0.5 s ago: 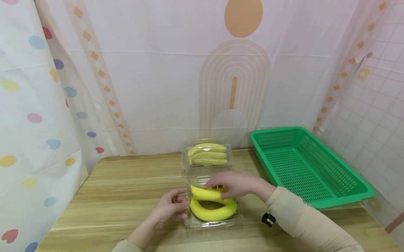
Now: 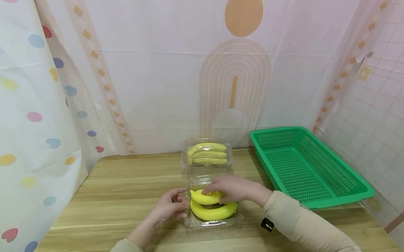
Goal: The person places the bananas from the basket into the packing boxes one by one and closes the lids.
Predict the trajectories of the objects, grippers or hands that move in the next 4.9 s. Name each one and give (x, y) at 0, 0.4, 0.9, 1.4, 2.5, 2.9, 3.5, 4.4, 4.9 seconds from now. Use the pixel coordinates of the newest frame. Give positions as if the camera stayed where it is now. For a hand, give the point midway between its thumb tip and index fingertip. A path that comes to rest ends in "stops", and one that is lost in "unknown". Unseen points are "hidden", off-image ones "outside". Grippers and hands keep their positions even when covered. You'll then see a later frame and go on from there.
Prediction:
right hand: (202, 197) (202, 200) (203, 195) (210, 175) (225, 154) (229, 153) (227, 154) (224, 156) (226, 162)

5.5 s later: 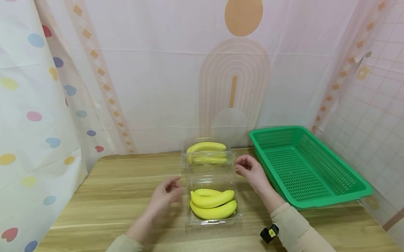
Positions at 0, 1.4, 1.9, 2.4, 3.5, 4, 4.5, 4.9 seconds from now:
left hand: (173, 183) (172, 170) (172, 180) (172, 194) (175, 211) (175, 215) (177, 214) (176, 210)
right hand: (227, 164) (228, 169) (230, 180) (231, 189) (232, 201) (231, 204) stops

